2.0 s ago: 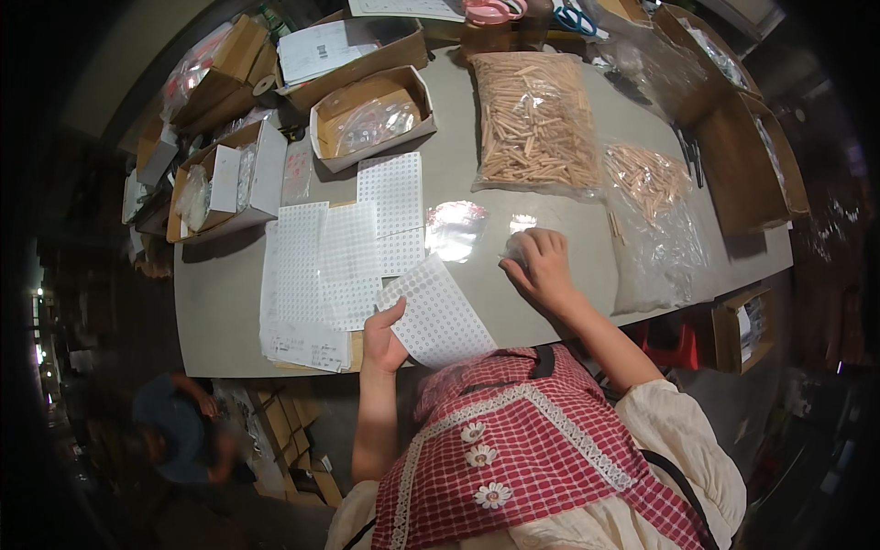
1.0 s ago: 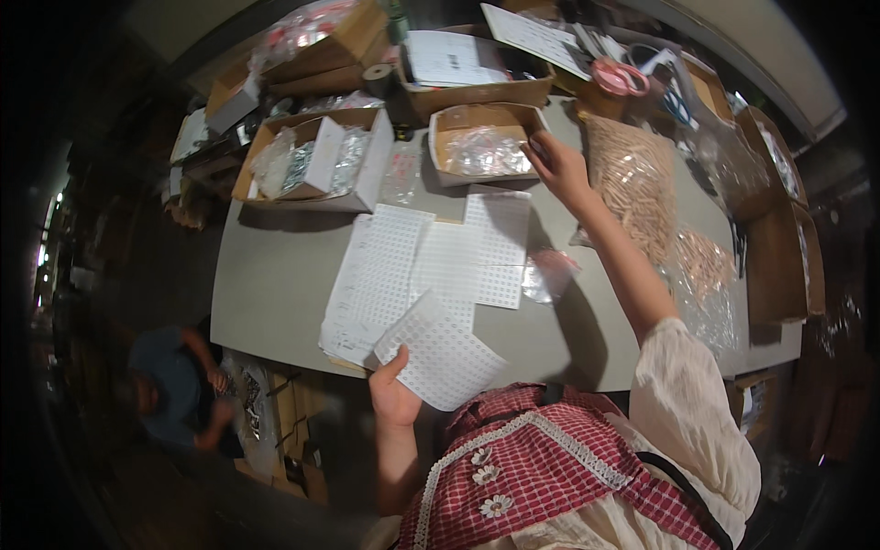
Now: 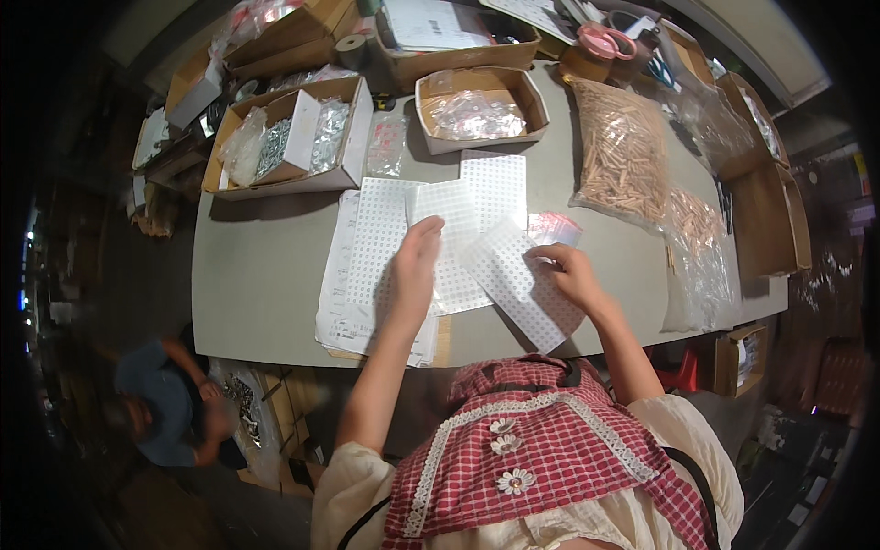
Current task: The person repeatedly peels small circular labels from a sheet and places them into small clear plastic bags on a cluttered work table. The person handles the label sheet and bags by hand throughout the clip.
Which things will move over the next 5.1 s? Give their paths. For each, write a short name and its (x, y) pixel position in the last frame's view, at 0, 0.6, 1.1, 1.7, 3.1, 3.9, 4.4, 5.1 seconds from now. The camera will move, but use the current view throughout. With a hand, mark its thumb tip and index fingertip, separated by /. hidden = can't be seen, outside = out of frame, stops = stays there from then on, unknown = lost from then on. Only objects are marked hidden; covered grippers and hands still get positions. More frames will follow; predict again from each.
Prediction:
full white label sheet: (523, 283) (530, 301) (498, 278) (512, 281) (496, 258) hidden hidden hidden
rubber-banded stack of label sheets: (495, 199) (495, 199) (495, 199) (495, 194) (497, 258) (500, 280) (499, 282) (492, 289)
partly used label sheet: (448, 247) (384, 291) stops
left hand: (438, 237)/(440, 219) (464, 240)/(463, 234) (460, 214)/(452, 214) (484, 265)/(492, 246) (500, 288)/(491, 256) (454, 296)/(453, 277) (468, 287)/(452, 276) (455, 289)/(452, 276)
right hand: (542, 265)/(531, 248) (545, 280)/(531, 271) (521, 250)/(511, 235) (482, 229)/(476, 218) (485, 195)/(482, 186) (536, 288)/(529, 265) (530, 293)/(523, 276) (519, 282)/(499, 268)

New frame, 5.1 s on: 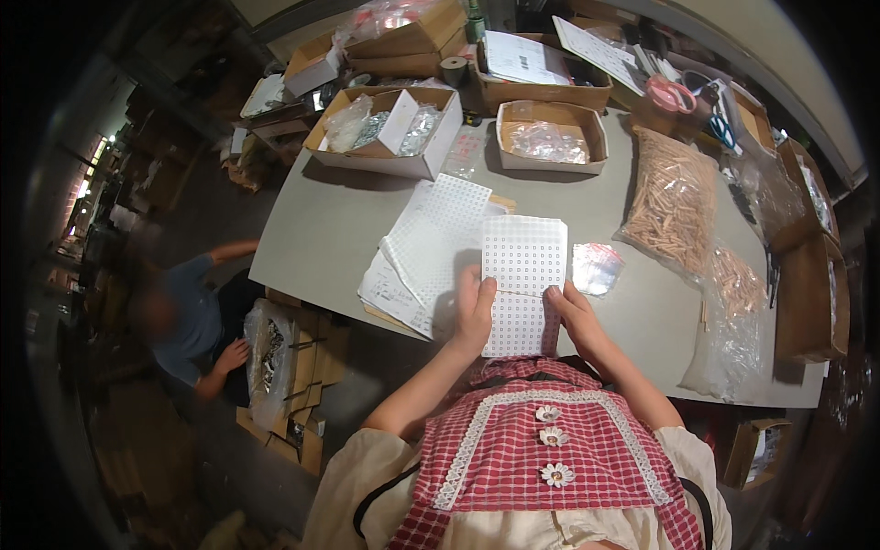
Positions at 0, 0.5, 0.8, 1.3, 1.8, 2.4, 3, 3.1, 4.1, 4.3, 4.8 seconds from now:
rubber-banded stack of label sheets: (523, 286) (351, 234) (356, 232) stops
partly used label sheet: (430, 278) (430, 278) (430, 278) (429, 277) (482, 287) (594, 266) (589, 285) (583, 295) (575, 320) stops
left hand: (492, 280)/(493, 270) (329, 220)/(329, 214) (338, 216)/(335, 211) (394, 253)/(381, 241) (472, 239)/(472, 229) (563, 294)/(568, 284) (570, 308)/(578, 307) (570, 306)/(579, 308) (561, 314)/(564, 294) (555, 302)/(564, 280) (551, 299)/(549, 289)
right hand: (549, 288)/(537, 277) (568, 306)/(561, 308) (578, 310)/(573, 309) (596, 327)/(598, 311) (595, 301)/(599, 274) (625, 269)/(621, 264) (578, 332)/(590, 271) (577, 332)/(588, 273) (579, 327)/(577, 299) (578, 325)/(579, 298) (589, 315)/(591, 305)

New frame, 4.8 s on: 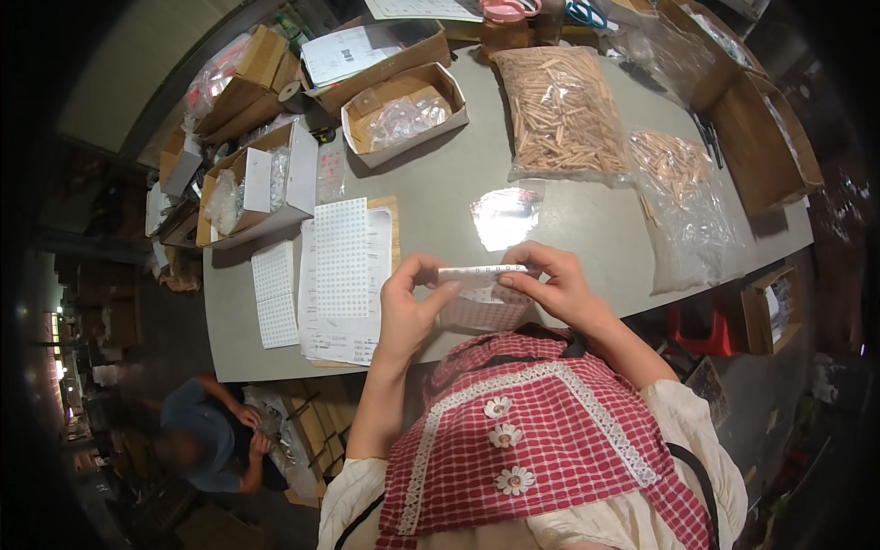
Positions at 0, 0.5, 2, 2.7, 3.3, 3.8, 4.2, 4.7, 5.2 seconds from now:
partly used label sheet: (483, 291) (483, 286) (493, 287) (492, 289) (498, 292) (498, 290) (506, 289) stops
small clear plastic bags: hidden hidden (533, 197) (549, 192) (549, 192) (543, 191) (548, 173) stops
left hand: (455, 284)/(450, 274) (465, 275)/(466, 265) (471, 251)/(468, 250) (479, 254)/(478, 260) (477, 253)/(478, 257) (475, 249)/(476, 255) (481, 248)/(481, 249) (496, 249)/(497, 251) (484, 248)/(489, 252)
right hand: (504, 281)/(504, 268) (500, 271)/(498, 254) (530, 204)/(537, 197) (500, 259)/(499, 247) (536, 211)/(541, 212) (557, 211)/(563, 207) (541, 210)/(547, 205) (509, 246)/(511, 234) (533, 213)/(538, 212)

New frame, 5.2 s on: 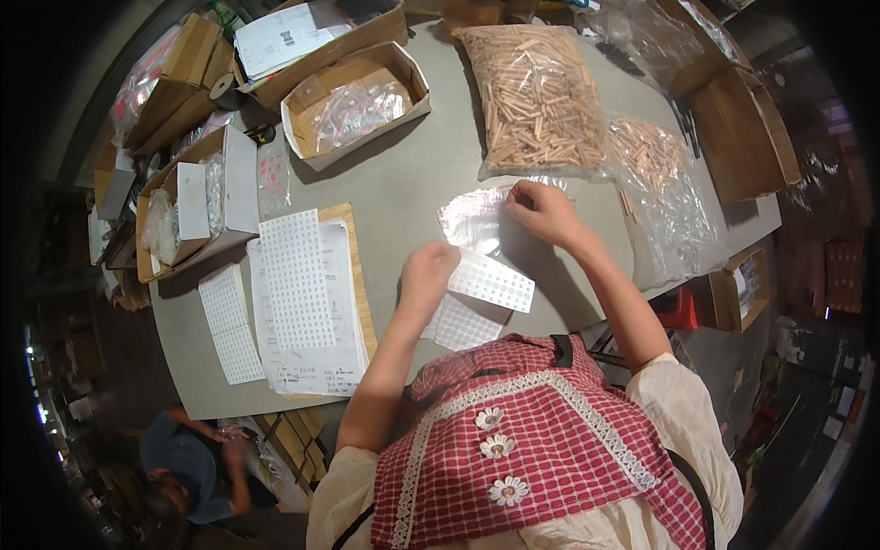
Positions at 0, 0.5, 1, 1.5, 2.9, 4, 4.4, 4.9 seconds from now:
partly used label sheet: (480, 293) (476, 294) (452, 302) (443, 297) (457, 291) (463, 298) stops
small clear plastic bags: (549, 192) (549, 192) (556, 208) (573, 215) (297, 143) hidden hidden hidden
left hand: (453, 254)/(458, 256) (445, 257)/(452, 260) (412, 262)/(421, 264) (397, 260)/(406, 261) (421, 262)/(423, 263) (443, 282)/(442, 272) (440, 280)/(437, 272) (450, 281)/(446, 270)
right hand: (507, 214)/(511, 210) (500, 210)/(504, 202) (545, 210)/(554, 197) (558, 225)/(568, 193) (387, 142)/(384, 122) (491, 272)/(490, 266) stops

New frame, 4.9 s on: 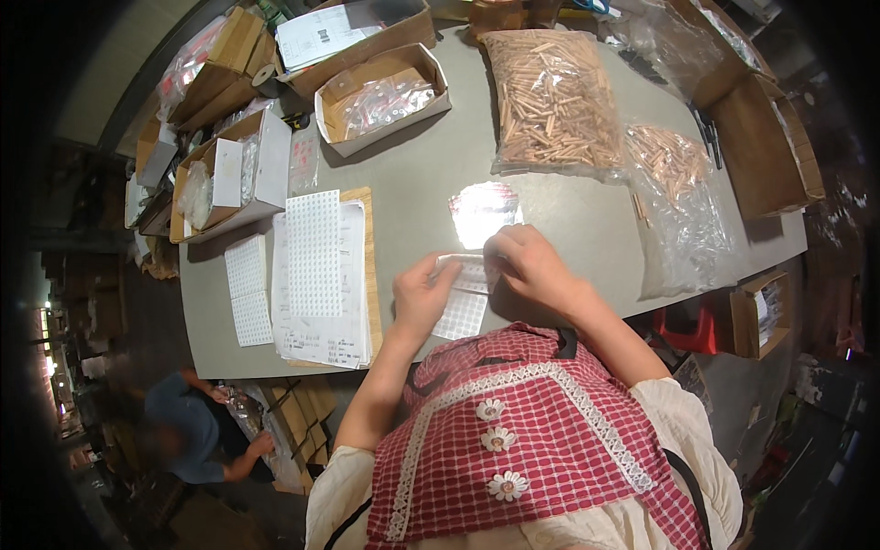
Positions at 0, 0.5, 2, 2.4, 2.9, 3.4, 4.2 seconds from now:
small clear plastic bag: hidden (506, 209) (512, 205) (542, 202) (546, 207) (406, 99) hidden
left hand: (455, 266)/(454, 256) (435, 255)/(438, 250) (437, 258)/(436, 253) (438, 258)/(436, 252) (439, 260)/(436, 256) (445, 267)/(441, 261) (432, 262)/(433, 257)
right hand: (500, 266)/(490, 254) (527, 195)/(529, 192) (508, 205)/(522, 191) (555, 214)/(553, 181) (562, 214)/(558, 195) (466, 115)/(468, 110) (508, 176)/(513, 165)

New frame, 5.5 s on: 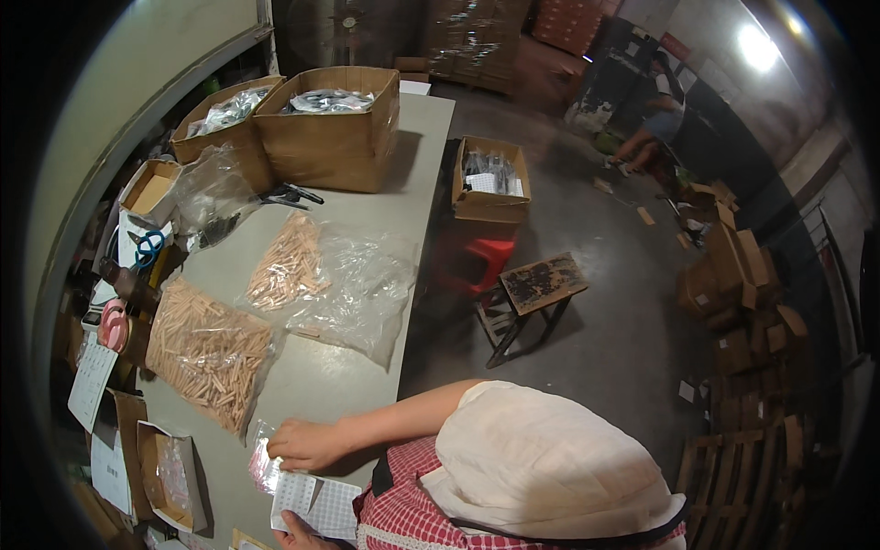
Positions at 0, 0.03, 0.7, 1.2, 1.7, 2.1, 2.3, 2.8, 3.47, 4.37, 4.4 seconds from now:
partly used label sheet: (315, 503) (316, 503) (318, 502) (330, 503) (334, 495) (337, 495) (339, 489) (339, 487) (339, 487) (319, 515) (319, 515)
small clear plastic bag: hidden hidden hidden hidden (270, 434) (270, 434) (270, 434) (270, 434) (276, 421) (178, 462) (178, 462)
left hand: (290, 516)/(301, 520) (290, 516)/(302, 520) (288, 503)/(290, 498) (299, 501)/(299, 496) (309, 489)/(310, 482) (311, 485)/(312, 480) (307, 483)/(310, 477) (307, 480)/(309, 473) (306, 480)/(309, 473) (288, 517)/(287, 510) (286, 516)/(285, 509)
right hand: (290, 473)/(276, 459) (291, 477)/(277, 463) (304, 481)/(295, 472) (312, 475)/(303, 466) (318, 464)/(308, 458) (327, 461)/(312, 462) (321, 450)/(306, 451) (304, 417)/(293, 418) (281, 410)/(269, 397) (281, 427)/(278, 406) (298, 424)/(295, 404)

